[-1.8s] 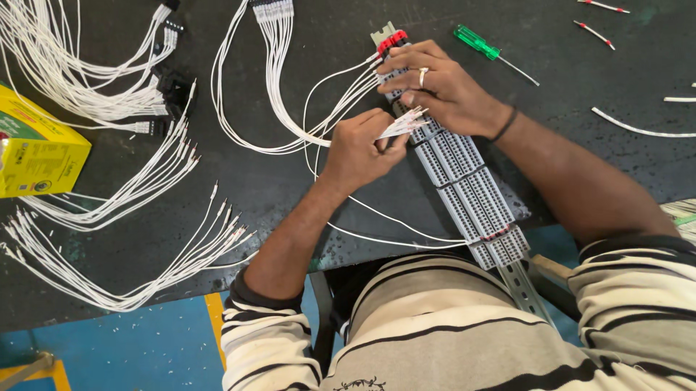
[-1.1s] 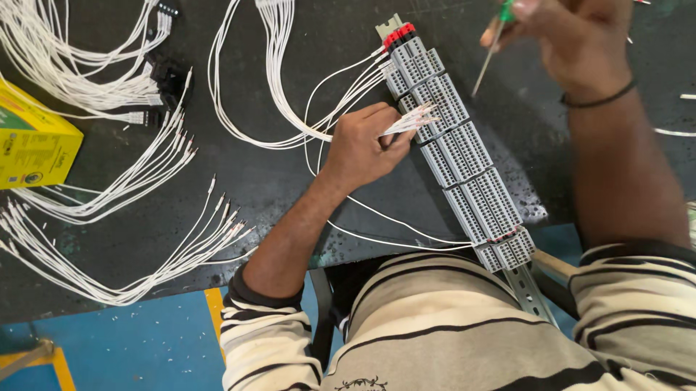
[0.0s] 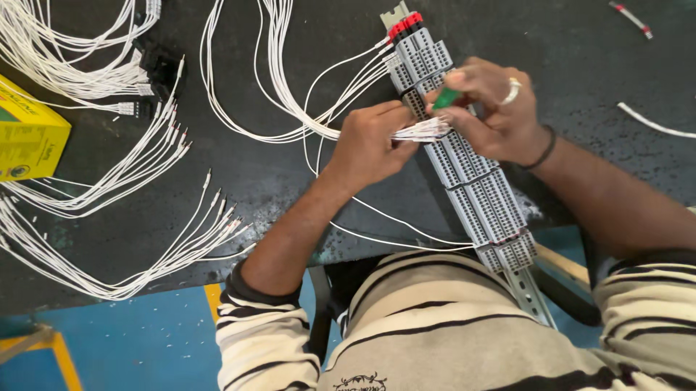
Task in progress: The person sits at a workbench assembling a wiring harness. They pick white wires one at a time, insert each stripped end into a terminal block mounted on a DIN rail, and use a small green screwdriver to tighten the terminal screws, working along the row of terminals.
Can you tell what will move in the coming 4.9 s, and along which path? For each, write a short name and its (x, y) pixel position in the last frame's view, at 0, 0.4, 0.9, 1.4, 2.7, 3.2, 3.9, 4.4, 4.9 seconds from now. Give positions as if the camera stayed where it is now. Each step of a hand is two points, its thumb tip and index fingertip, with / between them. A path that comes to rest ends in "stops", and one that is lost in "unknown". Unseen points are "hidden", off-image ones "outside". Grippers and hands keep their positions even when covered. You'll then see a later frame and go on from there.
small green screwdriver: (444, 100) (490, 42) (469, 46) (447, 65) (416, 65) (431, 84) (440, 75) (448, 73) (445, 70)
bundle of white wires: (299, 113) (297, 115) (293, 110) (291, 108) (290, 106) (283, 108) (288, 103) (298, 100) (300, 100)
left hand: (414, 139)/(414, 127) (410, 103)/(408, 95) (407, 98)/(397, 91) (417, 111)/(412, 93) (401, 104)/(391, 91) (388, 90)/(383, 73) (398, 123)/(399, 104) (406, 139)/(398, 129) (418, 144)/(406, 130)
right hand: (437, 115)/(441, 98) (531, 34)/(532, 12) (464, 97)/(459, 77) (445, 105)/(440, 87) (416, 83)/(418, 44) (449, 122)/(440, 105) (431, 125)/(435, 103) (442, 99)/(448, 28) (432, 124)/(433, 107)

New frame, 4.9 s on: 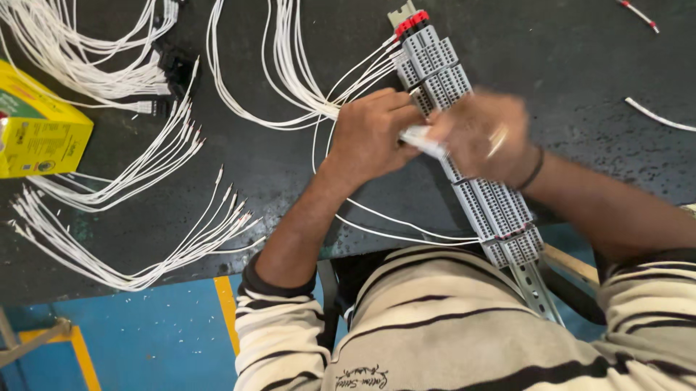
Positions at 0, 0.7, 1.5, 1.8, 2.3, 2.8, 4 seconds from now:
small green screwdriver: (449, 66) (446, 63) (476, 53) (461, 61) (452, 74) (440, 104) (458, 62)
left hand: (424, 140)/(412, 125) (399, 106)/(403, 88) (414, 133)/(414, 109) (418, 142)/(418, 116) (419, 137)/(426, 109) (428, 133)/(420, 118) (401, 108)/(407, 88)
right hand: (437, 119)/(438, 102) (450, 89)/(445, 80) (471, 66)/(457, 43) (455, 81)/(479, 9) (443, 92)/(452, 36) (436, 114)/(442, 89) (442, 100)/(444, 89)

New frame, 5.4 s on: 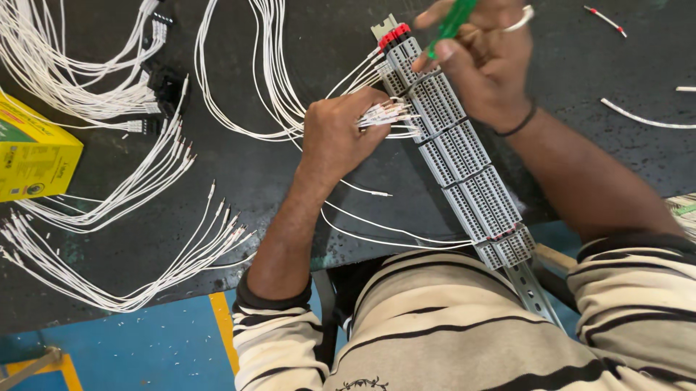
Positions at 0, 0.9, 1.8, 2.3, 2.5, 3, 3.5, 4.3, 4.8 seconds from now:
small green screwdriver: (444, 35) (422, 59) (422, 81) (436, 103) (380, 165) (374, 170) (429, 67) (423, 47) (415, 76)
bundle of white wires: (288, 111) (288, 115) (292, 111) (275, 101) (276, 105) (278, 108) (284, 105) (286, 109) (288, 109)
left hand: (386, 121)/(386, 100) (389, 128)/(389, 106) (399, 128)/(399, 107) (365, 84)/(364, 73) (360, 81)/(353, 77) (366, 79)/(359, 83) (390, 108)/(386, 97) (387, 117)/(385, 100) (397, 116)/(393, 97)
right hand: (438, 42)/outside (420, 74)/(431, 20) (407, 108)/(406, 81) (426, 139)/(430, 129) (393, 194)/(404, 180) (386, 195)/(399, 181) (418, 111)/(420, 91) (420, 64)/(425, 8) (405, 85)/(411, 55)

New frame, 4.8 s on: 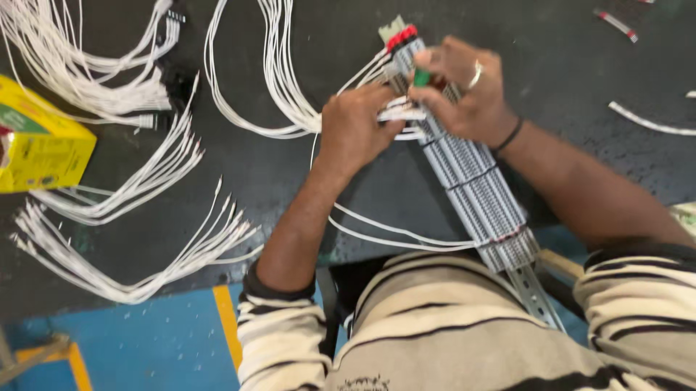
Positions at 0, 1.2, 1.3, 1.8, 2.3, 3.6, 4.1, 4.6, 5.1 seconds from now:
small green screwdriver: (421, 78) (429, 64) (429, 64) (427, 54) (425, 42) (432, 65) (438, 64) (463, 45) (440, 85)
left hand: (403, 118)/(399, 99) (395, 105)/(389, 92) (394, 109)/(395, 91) (387, 108)/(389, 91) (390, 111)/(385, 100) (395, 98)/(392, 90) (401, 104)/(398, 87) (409, 140)/(412, 122) (415, 153)/(411, 137)
right hand: (411, 87)/(417, 58) (418, 106)/(421, 85) (416, 105)/(418, 85) (443, 54)/(441, 43) (422, 57)/(425, 5) (436, 97)/(437, 86) (428, 101)/(436, 86) (455, 72)/(443, 36) (434, 104)/(425, 56)

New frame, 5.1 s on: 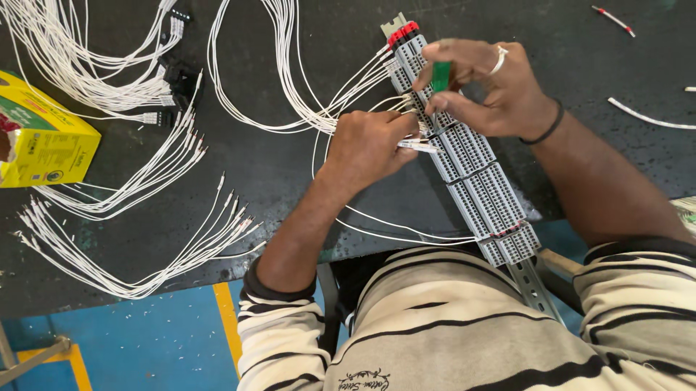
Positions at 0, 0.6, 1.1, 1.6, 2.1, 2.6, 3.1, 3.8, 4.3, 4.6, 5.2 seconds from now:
small green screwdriver: (439, 80) (442, 108) (424, 62) (428, 65) (437, 53) (438, 59) (433, 65) (425, 71) (450, 86) (434, 63) (428, 79)
left hand: (416, 149)/(412, 133) (420, 144)/(417, 124) (407, 104)/(401, 91) (400, 104)/(396, 56) (402, 124)/(399, 108) (402, 129)/(396, 117) (399, 129)/(396, 115) (407, 125)/(404, 112) (410, 127)/(409, 113) (400, 110)/(409, 95) (402, 109)/(401, 96)
right hand: (434, 100)/(424, 51) (431, 118)/(439, 87) (434, 85)/(428, 83) (422, 108)/(426, 83) (437, 91)/(426, 71) (437, 80)/(445, 17) (432, 83)/(441, 26) (422, 95)/(418, 67) (444, 93)/(449, 74) (447, 80)/(445, 76) (427, 109)/(423, 93)

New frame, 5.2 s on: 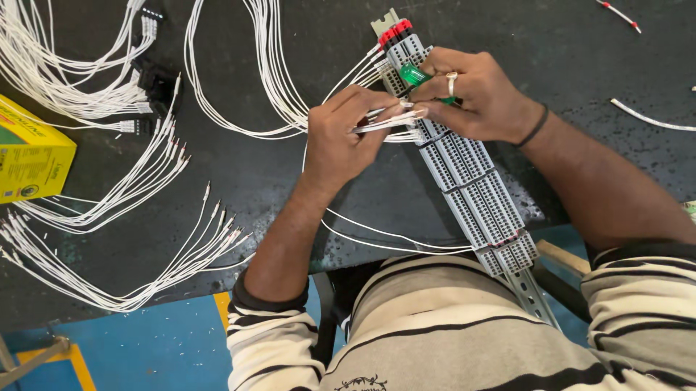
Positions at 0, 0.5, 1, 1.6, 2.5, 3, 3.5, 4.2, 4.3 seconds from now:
small green screwdriver: (422, 80) (437, 52) (465, 46) (504, 39) (426, 71) (459, 58) (415, 86) (499, 43) (456, 21)
left hand: (394, 114)/(392, 101) (395, 119)/(384, 113) (395, 118)/(389, 108) (398, 115)/(390, 107) (395, 113)/(390, 102) (399, 136)/(394, 127) (401, 136)/(396, 122) (404, 133)/(404, 119) (401, 122)/(403, 107)
right hand: (421, 111)/(416, 95) (433, 71)/(456, 5) (399, 105)/(383, 87) (442, 78)/(449, 61) (418, 112)/(420, 96) (447, 79)/(471, 19) (406, 105)/(405, 55) (484, 50)/(480, 34) (469, 47)/(452, 48)

